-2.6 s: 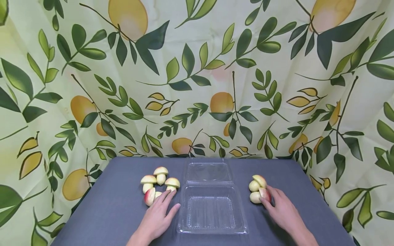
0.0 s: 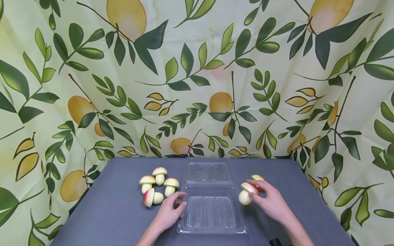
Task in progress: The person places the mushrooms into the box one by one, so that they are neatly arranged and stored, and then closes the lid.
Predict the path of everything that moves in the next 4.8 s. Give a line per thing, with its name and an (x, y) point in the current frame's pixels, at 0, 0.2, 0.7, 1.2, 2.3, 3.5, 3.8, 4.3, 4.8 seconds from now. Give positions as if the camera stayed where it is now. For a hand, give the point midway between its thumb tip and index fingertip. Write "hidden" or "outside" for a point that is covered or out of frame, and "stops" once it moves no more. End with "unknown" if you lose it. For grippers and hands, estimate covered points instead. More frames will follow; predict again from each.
toy mushroom with red-tinged cap: (248, 193) (242, 191) (226, 190) (212, 192) (195, 199) stops
right hand: (251, 190) (245, 188) (229, 187) (214, 190) (195, 198) (216, 196) (228, 189) (247, 180) (257, 177)

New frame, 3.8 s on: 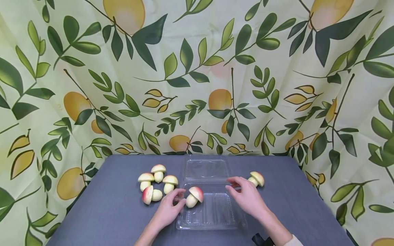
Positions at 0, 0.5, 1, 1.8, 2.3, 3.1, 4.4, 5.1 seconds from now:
toy mushroom with yellow and pink cap: (255, 180) (255, 180) (255, 180) (255, 180) (254, 181) (249, 184) (216, 193) (209, 196)
right hand: (228, 186) (246, 177) (256, 174) (261, 176) (259, 178) (253, 180) (218, 190) (210, 193)

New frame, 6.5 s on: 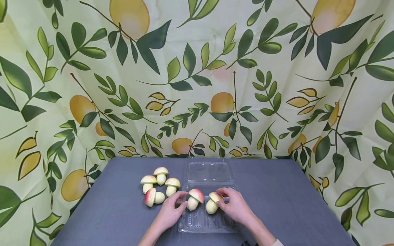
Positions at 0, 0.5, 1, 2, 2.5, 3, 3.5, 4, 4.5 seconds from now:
left hand: (189, 200) (189, 201) (189, 200) (189, 199) (188, 197) (182, 198) (168, 195) (154, 192) (154, 194)
right hand: (218, 200) (215, 200) (217, 198) (240, 195) (238, 200) stops

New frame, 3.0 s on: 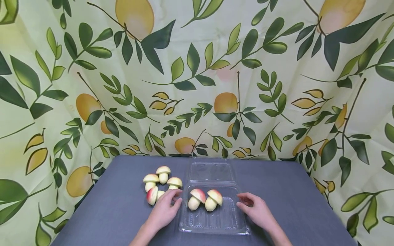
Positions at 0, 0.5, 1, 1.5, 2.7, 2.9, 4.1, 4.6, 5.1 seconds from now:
toy mushroom with red-tinged cap: (155, 195) (155, 195) (155, 195) (157, 195) (161, 197) (164, 195) (191, 206) (196, 215) (200, 216)
left hand: (183, 198) (169, 194) (156, 190) (156, 193) (162, 192) (166, 190) (194, 203) (203, 212) (206, 218)

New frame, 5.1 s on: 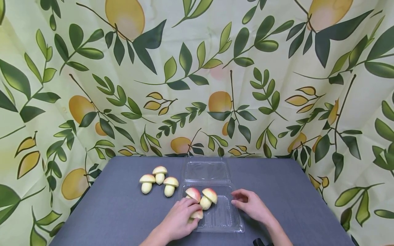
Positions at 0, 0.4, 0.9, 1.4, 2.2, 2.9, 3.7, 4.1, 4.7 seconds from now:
left hand: (202, 217) (203, 216) (202, 215) (194, 206) (177, 191) (171, 178) (175, 183) stops

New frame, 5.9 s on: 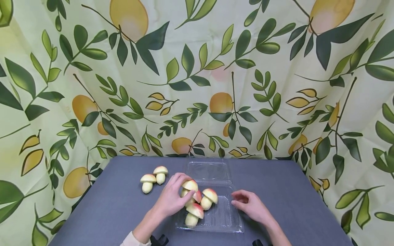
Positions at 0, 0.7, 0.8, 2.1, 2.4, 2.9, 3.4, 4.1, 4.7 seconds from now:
toy mushroom with pale yellow cap: (189, 189) (204, 201) (207, 204) (211, 214) stops
left hand: (194, 189) (211, 201) (214, 204) (217, 216) (214, 213) (203, 206) (188, 193) (161, 178) (152, 175)

